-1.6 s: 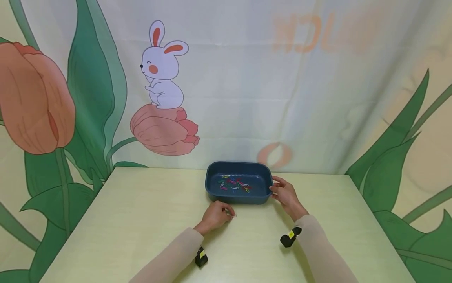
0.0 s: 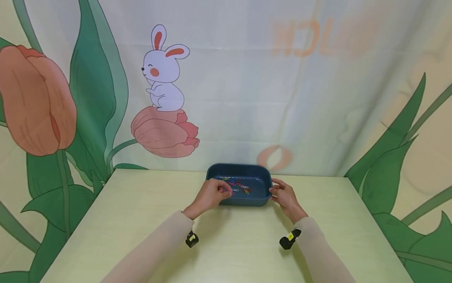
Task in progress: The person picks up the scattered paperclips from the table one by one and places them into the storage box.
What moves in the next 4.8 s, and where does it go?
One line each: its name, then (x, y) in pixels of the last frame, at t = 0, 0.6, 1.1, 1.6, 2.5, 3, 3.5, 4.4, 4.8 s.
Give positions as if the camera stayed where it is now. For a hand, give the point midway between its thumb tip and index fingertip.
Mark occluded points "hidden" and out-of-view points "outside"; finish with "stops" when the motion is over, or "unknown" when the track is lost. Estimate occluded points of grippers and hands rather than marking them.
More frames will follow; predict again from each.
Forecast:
pink paperclip: (231, 193) (234, 179) (242, 173) (245, 170) hidden hidden hidden hidden hidden
left hand: (227, 188) (229, 174) (235, 169) (238, 166) (234, 169) (226, 187) (221, 200) (221, 207) (220, 209)

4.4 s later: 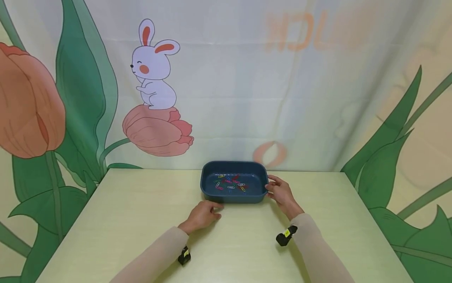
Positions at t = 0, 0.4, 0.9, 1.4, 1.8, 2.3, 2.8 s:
white paperclip: hidden (220, 217) (221, 218) (224, 191) (227, 176) (237, 169) (238, 167)
left hand: (218, 204) (216, 207) (215, 207) (218, 186) (221, 172) (230, 165) (231, 164)

